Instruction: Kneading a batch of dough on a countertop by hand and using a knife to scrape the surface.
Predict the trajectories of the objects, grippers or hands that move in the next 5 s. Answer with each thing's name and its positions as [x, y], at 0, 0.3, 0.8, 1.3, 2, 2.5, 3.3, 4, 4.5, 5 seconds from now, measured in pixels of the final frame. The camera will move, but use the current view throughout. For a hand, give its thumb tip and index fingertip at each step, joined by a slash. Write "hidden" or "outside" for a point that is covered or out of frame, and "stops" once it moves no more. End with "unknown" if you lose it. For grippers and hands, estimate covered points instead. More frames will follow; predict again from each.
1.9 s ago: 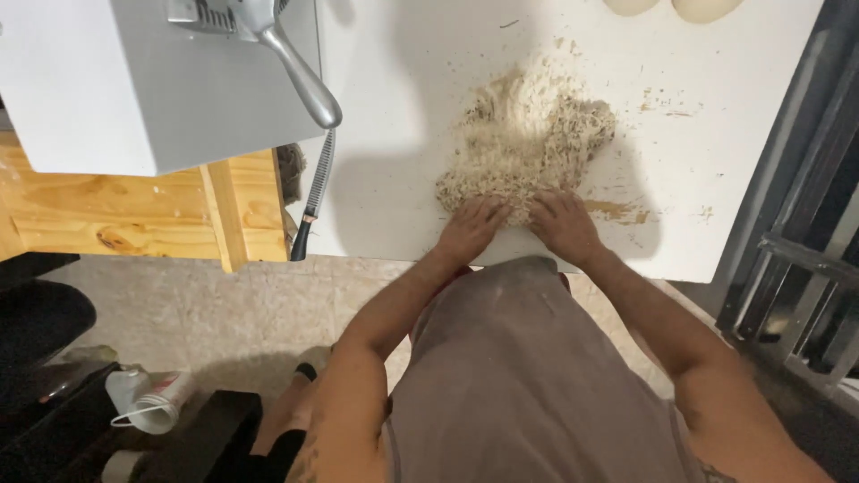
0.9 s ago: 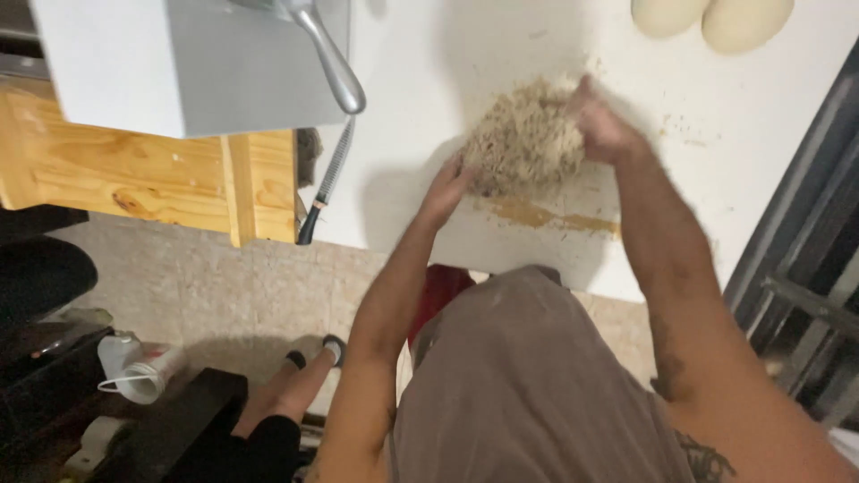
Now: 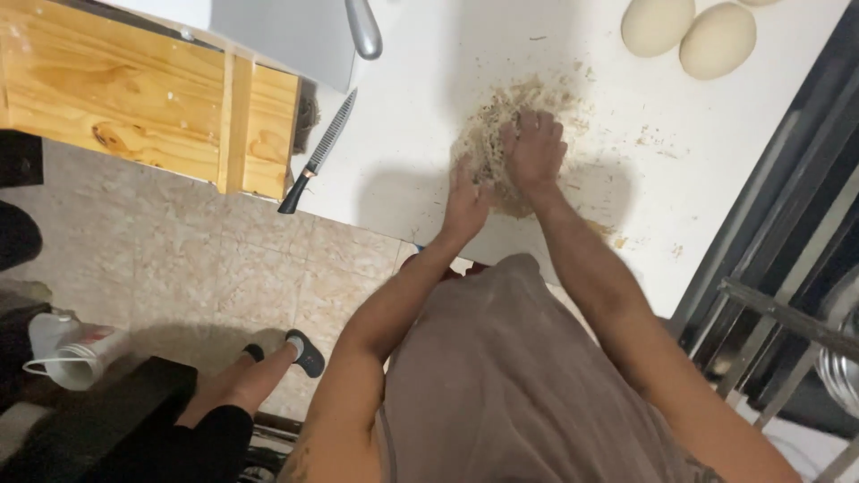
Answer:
speckled shaggy dough: [507, 141] [510, 155] [510, 155] [505, 148] [513, 116] [518, 128] [518, 128] [509, 132] [514, 137] [518, 131]
black-handled knife: [319, 154] [319, 154] [319, 154] [319, 154] [319, 154] [326, 151] [624, 194] [586, 180] [614, 163] [594, 148]
left hand: [483, 176]/[463, 149] [430, 180]/[420, 167] [380, 179]/[424, 172] [386, 206]/[414, 202] [356, 181]/[353, 180] [312, 167]/[294, 154] [552, 223]/[539, 203] [558, 76]/[528, 47] [529, 118]/[517, 102] [531, 133]/[521, 116]
right hand: [505, 126]/[521, 113] [561, 183]/[558, 167] [654, 180]/[573, 147] [514, 188]/[536, 158] [513, 140]/[523, 106] [542, 199]/[555, 175] [595, 202]/[592, 197] [590, 182]/[584, 207] [603, 172]/[599, 182] [588, 160]/[594, 140]

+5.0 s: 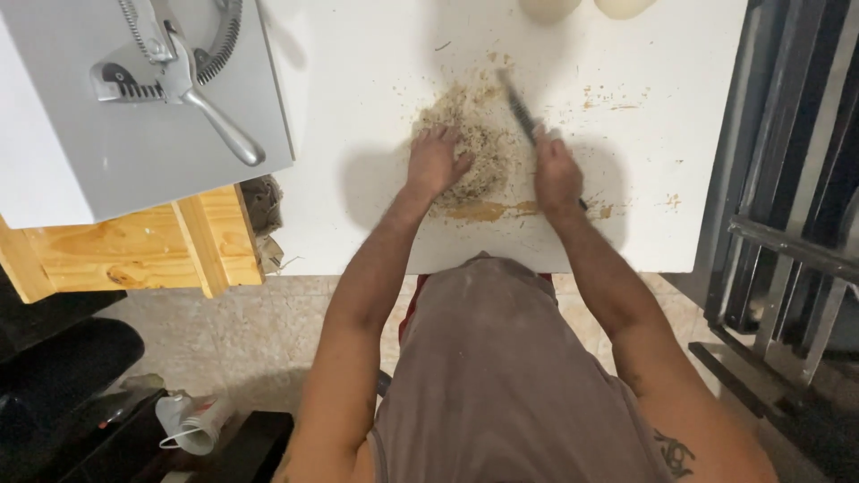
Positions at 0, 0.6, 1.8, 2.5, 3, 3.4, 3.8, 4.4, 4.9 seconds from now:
black-handled knife: [540, 141] [555, 91] [477, 93] [461, 56] [513, 117] [538, 124] [558, 151] [574, 205] [518, 254]
left hand: [470, 150]/[459, 134] [468, 156]/[459, 145] [469, 169]/[457, 154] [473, 169]/[462, 155] [471, 168]/[463, 153] [444, 154]/[437, 137] [416, 197]/[413, 180] [407, 247]/[404, 229] [392, 264]/[389, 245]
right hand: [540, 152]/[540, 130] [551, 114]/[554, 100] [489, 105]/[475, 92] [479, 97]/[470, 97] [513, 117]/[512, 121] [538, 133]/[529, 123] [556, 166]/[554, 155] [565, 216]/[570, 192] [524, 253]/[529, 235]

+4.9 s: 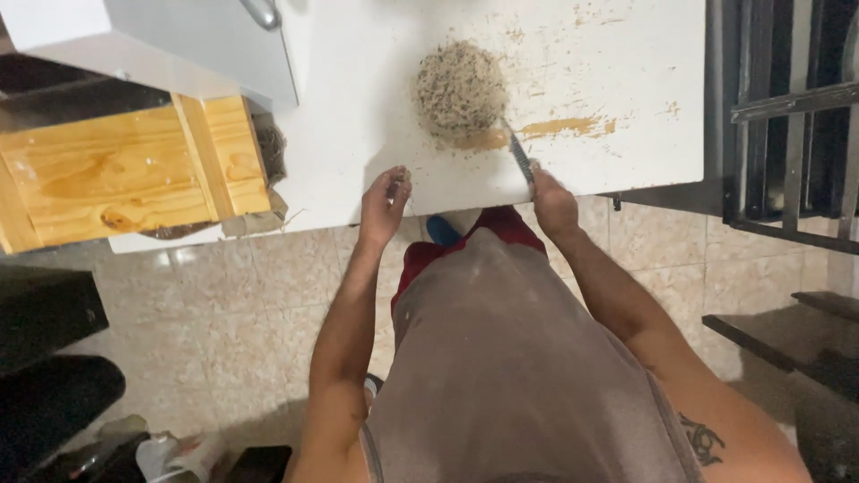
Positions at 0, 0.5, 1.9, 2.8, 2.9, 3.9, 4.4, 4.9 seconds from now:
speckled shaggy dough: [460, 87] [460, 87] [458, 92] [415, 117] [416, 97] [394, 123] [366, 178] [356, 202]
black-handled knife: [532, 177] [539, 159] [634, 44] [634, 44] [634, 44] [627, 36] [580, 53] [474, 91]
left hand: [406, 186]/[402, 170] [416, 183]/[406, 166] [446, 97]/[422, 61] [362, 113]/[399, 110] [360, 100]/[398, 95] [408, 49]/[460, 29] [331, 149]/[373, 124] [295, 201]/[334, 173]
right hand: [536, 184]/[539, 165] [546, 169]/[549, 152] [581, 87]/[586, 80] [419, 115]/[419, 109] [434, 107]/[434, 90] [629, 57]/[627, 44] [589, 77]/[589, 51] [490, 114]/[473, 83]

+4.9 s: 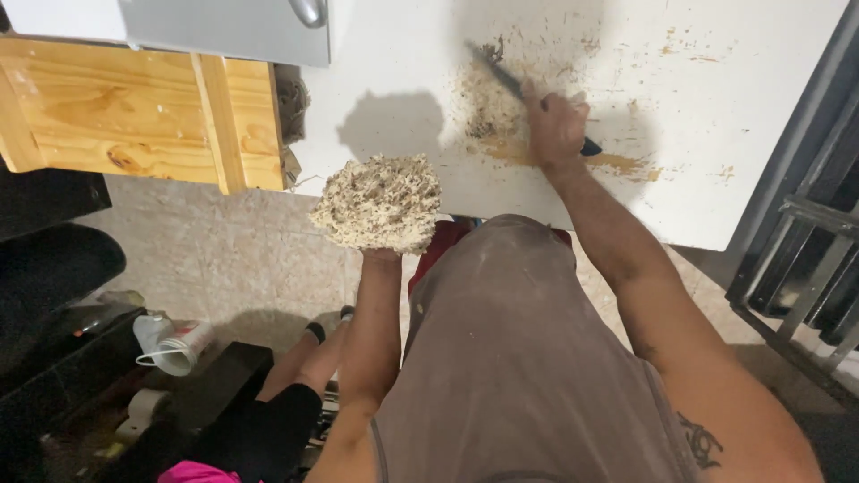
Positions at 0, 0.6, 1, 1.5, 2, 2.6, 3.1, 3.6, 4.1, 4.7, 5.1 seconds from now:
speckled shaggy dough: [378, 204] [381, 208] [380, 199] [374, 202] [361, 208] [398, 178] [533, 91] [521, 99] [524, 98] [525, 91] [530, 96]
black-handled knife: [532, 98] [533, 149] [545, 156] [532, 182] [549, 182] [588, 163] [669, 155] [587, 153] [589, 177] [606, 159] [591, 159]
left hand: [317, 194]/[363, 168] [326, 195]/[366, 172] [333, 195]/[369, 173] [333, 195]/[364, 174] [332, 194]/[357, 174] [415, 111]/[433, 98] [554, 128]/[538, 81] [576, 126]/[565, 59] [529, 74]/[520, 36] [515, 102]/[511, 73] [546, 97]/[540, 67]
right hand: [541, 121]/[534, 82] [536, 145]/[541, 149] [556, 161]/[548, 156] [541, 183]/[529, 170] [553, 183]/[546, 172] [586, 173]/[589, 167] [661, 178]/[675, 162] [582, 166]/[589, 138] [590, 194]/[592, 166] [607, 176]/[610, 159] [597, 178]/[601, 161]

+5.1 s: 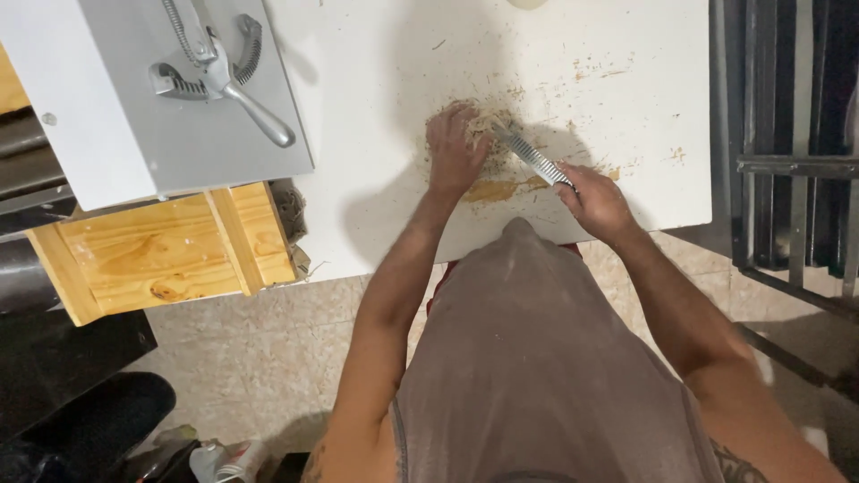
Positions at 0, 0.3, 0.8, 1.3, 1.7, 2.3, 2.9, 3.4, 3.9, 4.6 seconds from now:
speckled shaggy dough: [476, 137] [485, 132] [482, 138] [482, 137] [474, 138] [462, 146] [430, 150] [460, 131] [475, 166] [489, 132]
black-handled knife: [548, 170] [546, 177] [647, 110] [647, 90] [637, 96] stops
left hand: [492, 134]/[479, 113] [493, 125]/[486, 104] [477, 141]/[448, 115] [468, 144]/[438, 120] [428, 153]/[414, 136] [409, 157]/[406, 152] [393, 148]/[416, 140] [427, 164]/[414, 149] [425, 185]/[427, 177] [426, 149]/[427, 146]
right hand: [558, 184]/[558, 170] [554, 191]/[555, 179] [653, 137]/[660, 109] [633, 131]/[638, 112] [558, 130]/[560, 127] [495, 145]/[490, 138] [426, 140]/[438, 125] [493, 123]/[502, 111] [440, 155]/[449, 140] [472, 89]/[479, 71]

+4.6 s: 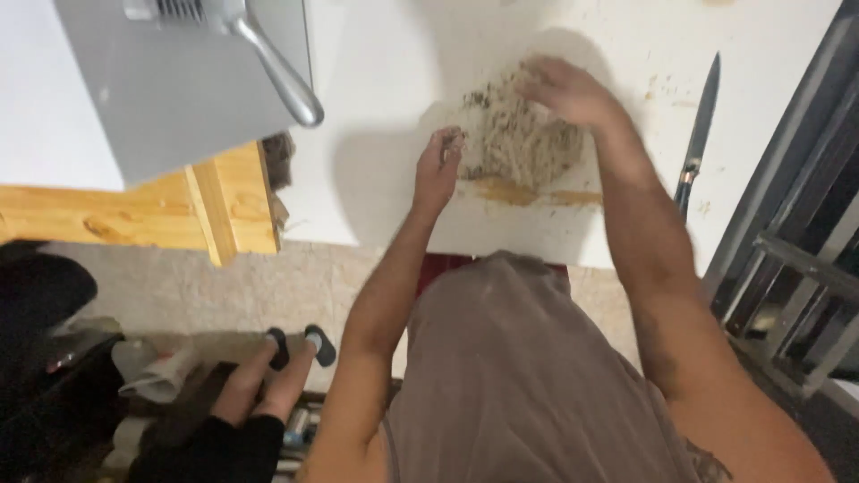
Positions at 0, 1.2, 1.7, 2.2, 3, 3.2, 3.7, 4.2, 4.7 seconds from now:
speckled shaggy dough: [529, 131] [519, 123] [556, 96] [515, 110] [533, 131] [512, 146] [516, 124] stops
left hand: [455, 136]/[454, 126] [475, 178]/[447, 150] [522, 79]/[511, 62] [458, 159]/[445, 133] [502, 163]/[485, 120] [465, 184]/[452, 153] [501, 106]/[476, 92] [479, 153]/[470, 127] [496, 101]/[477, 98]
right hand: [526, 74]/[537, 49] [626, 172]/[604, 154] [608, 85]/[562, 50] [567, 187]/[565, 160] [530, 186]/[559, 129] [552, 203]/[557, 184] [566, 83]/[553, 80] [534, 172]/[542, 149] [560, 88]/[536, 89]

